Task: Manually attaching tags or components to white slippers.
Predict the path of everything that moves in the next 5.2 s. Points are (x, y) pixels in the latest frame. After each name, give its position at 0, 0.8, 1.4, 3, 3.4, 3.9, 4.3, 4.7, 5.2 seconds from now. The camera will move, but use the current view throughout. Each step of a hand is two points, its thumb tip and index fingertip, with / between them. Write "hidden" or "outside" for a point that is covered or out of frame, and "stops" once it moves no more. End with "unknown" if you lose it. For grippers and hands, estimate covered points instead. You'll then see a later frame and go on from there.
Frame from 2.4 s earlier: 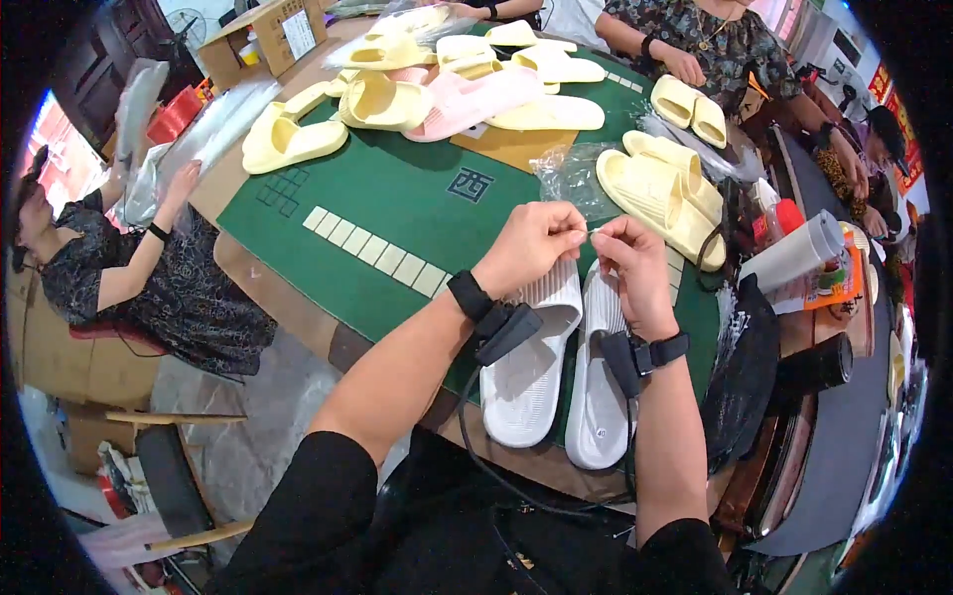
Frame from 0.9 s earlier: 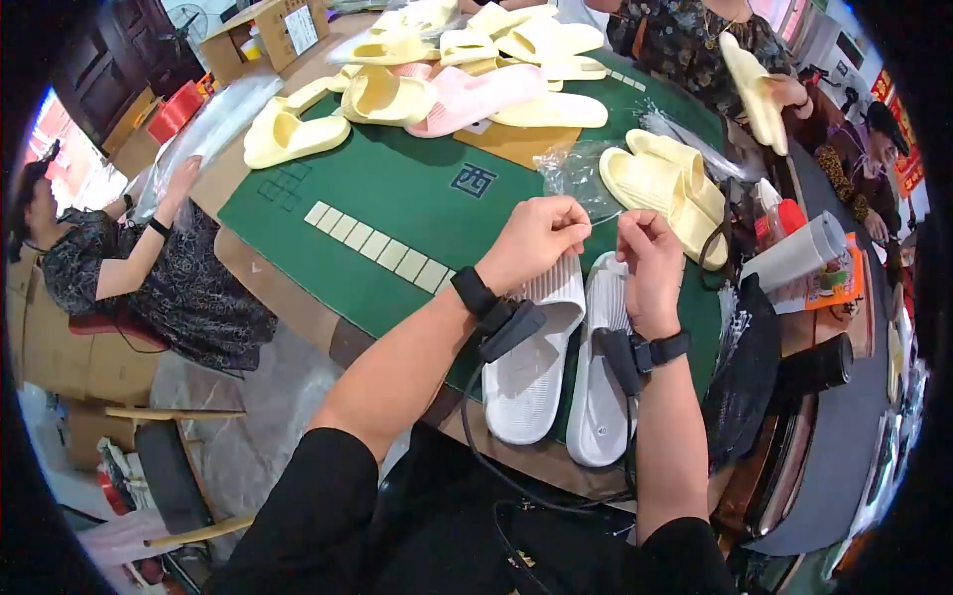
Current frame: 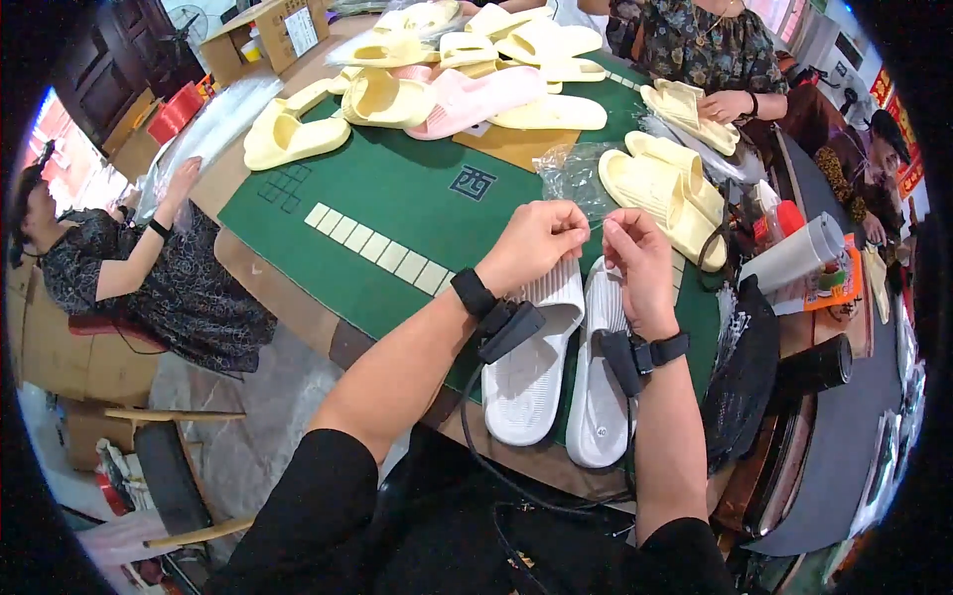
right hand: (610, 223)/(610, 222) (608, 226)/(609, 227) (601, 231)/(603, 232) (635, 217)/(638, 220) (626, 219)/(627, 221) (616, 223)/(614, 223) (632, 216)/(630, 221) (629, 216)/(628, 218) (612, 221)/(601, 225)

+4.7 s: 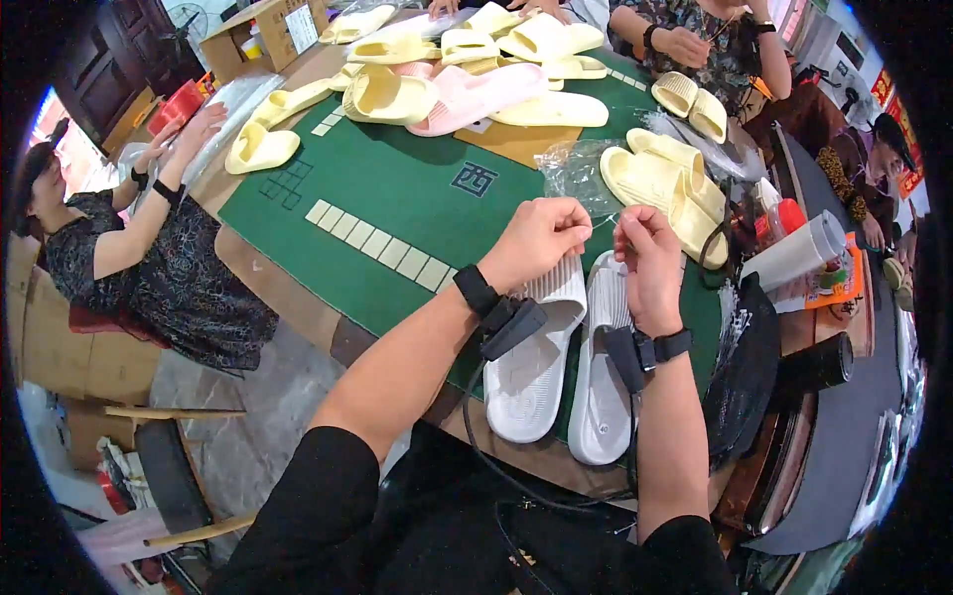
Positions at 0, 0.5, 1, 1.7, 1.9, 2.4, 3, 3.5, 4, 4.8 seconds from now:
right hand: (631, 213)/(630, 216) (614, 218)/(603, 222) (609, 224)/(602, 224) (614, 222)/(607, 223) (612, 223)/(605, 225) (608, 226)/(603, 230) (610, 224)/(605, 227) (614, 223)/(608, 226) (603, 227)/(601, 235) (605, 227)/(602, 231)

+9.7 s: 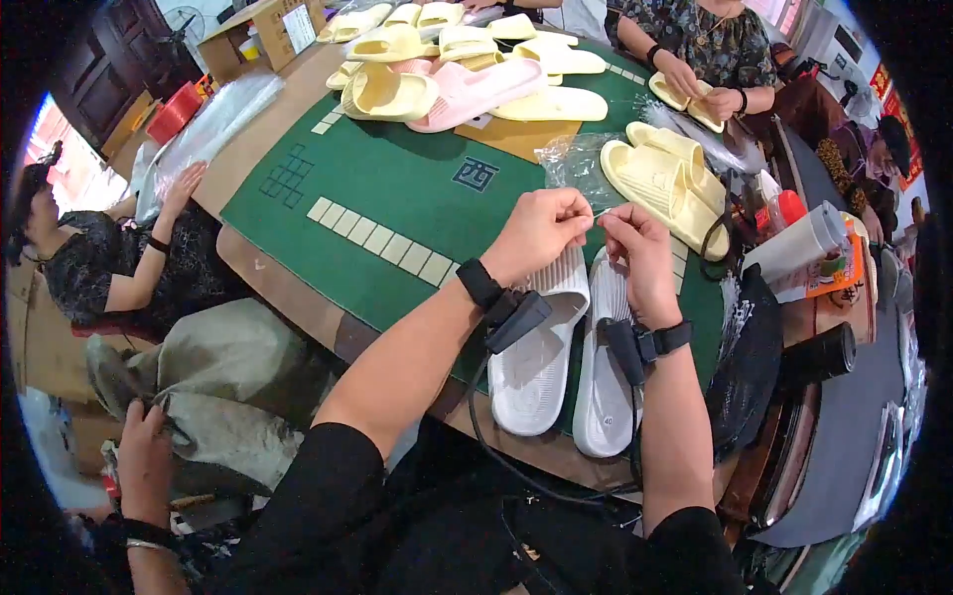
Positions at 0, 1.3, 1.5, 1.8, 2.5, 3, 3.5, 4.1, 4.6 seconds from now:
thin plastic tag fastener: (599, 214) (598, 215) (597, 215) (598, 215) (597, 216) (598, 215) (595, 218) (617, 227) (613, 207)
right hand: (607, 217)/(604, 224) (604, 220)/(602, 226) (604, 219)/(604, 225) (609, 217)/(606, 220) (604, 219)/(604, 226) (609, 216)/(607, 221) (605, 220)/(603, 228) (612, 231)/(617, 241) (625, 210)/(626, 216)

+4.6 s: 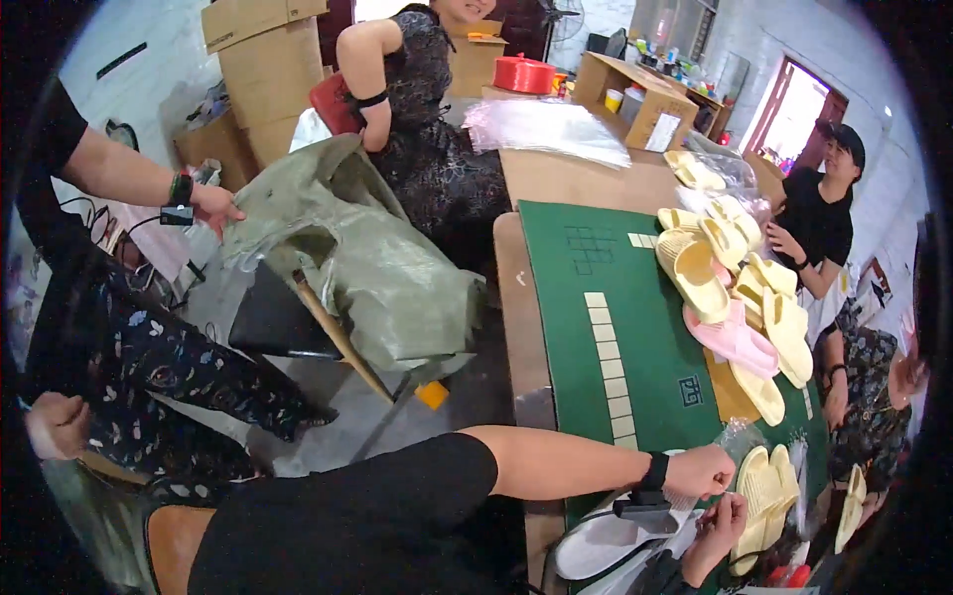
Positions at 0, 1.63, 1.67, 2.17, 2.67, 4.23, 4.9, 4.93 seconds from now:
white slipper: (614, 535) (614, 535) (614, 535) (614, 535) (614, 535) (624, 522) (623, 507) (623, 498)
white slipper: (655, 570) (655, 570) (655, 570) (655, 570) (655, 570) (655, 570) (657, 561) (663, 548)
left hand: (720, 491)/(715, 489) (718, 492)/(713, 491) (718, 493)/(714, 491) (712, 485)/(708, 486) (707, 486)/(703, 487) (669, 521)/(709, 493) (662, 517)/(699, 493) (669, 505)/(707, 479)
right hand: (731, 495)/(727, 500) (726, 498)/(723, 502) (726, 498)/(723, 503) (720, 493)/(719, 495) (726, 498)/(725, 500) (713, 511)/(733, 503) unknown

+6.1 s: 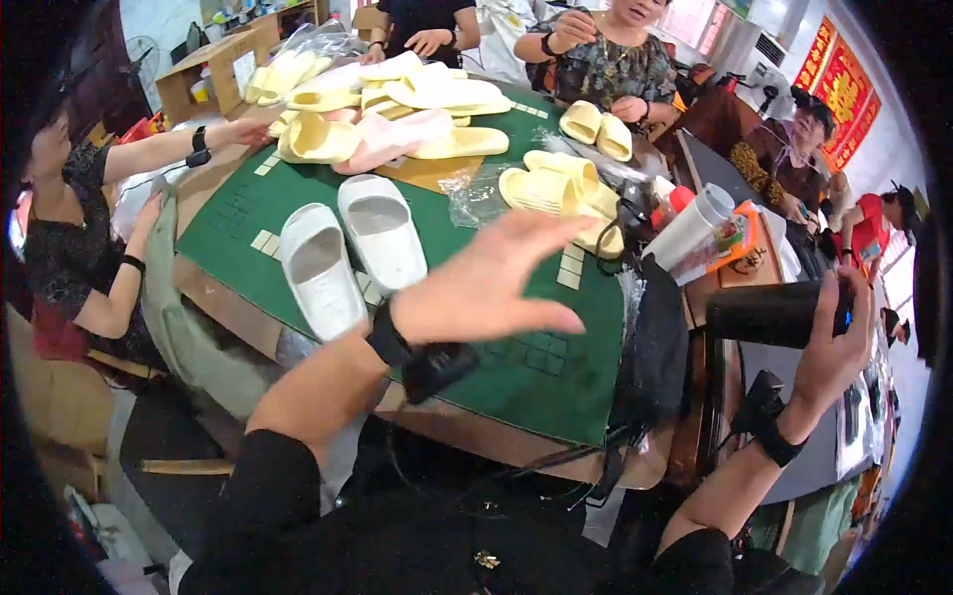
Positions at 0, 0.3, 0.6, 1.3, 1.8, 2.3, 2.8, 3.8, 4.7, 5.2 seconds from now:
black thermos bottle: (767, 314) (627, 335) (530, 364) (508, 421) (501, 395) (513, 391) (515, 399) (529, 408) (603, 491) (615, 522)
black thermos lid with display: (834, 309) (687, 312) (579, 331) (564, 435) (550, 370) (578, 364) (586, 389) (599, 403) (820, 464) (821, 474)
left hand: (563, 325)/(587, 218) (633, 381)/(627, 288) (554, 398)/(547, 339) (535, 459)/(556, 392) (526, 438)/(534, 368) (525, 430)/(529, 364) (524, 441)/(534, 363) (533, 445)/(551, 368) (558, 495)/(594, 407) (570, 519)/(622, 442)
right hand: (823, 273)/(835, 266) (661, 291)/(682, 271) (558, 333)/(581, 300) (539, 472)/(535, 433) (558, 474)/(548, 369) (570, 449)/(544, 392) (593, 429)/(569, 403) (612, 455)/(567, 422) (818, 487)/(829, 415) (822, 489)/(845, 415)

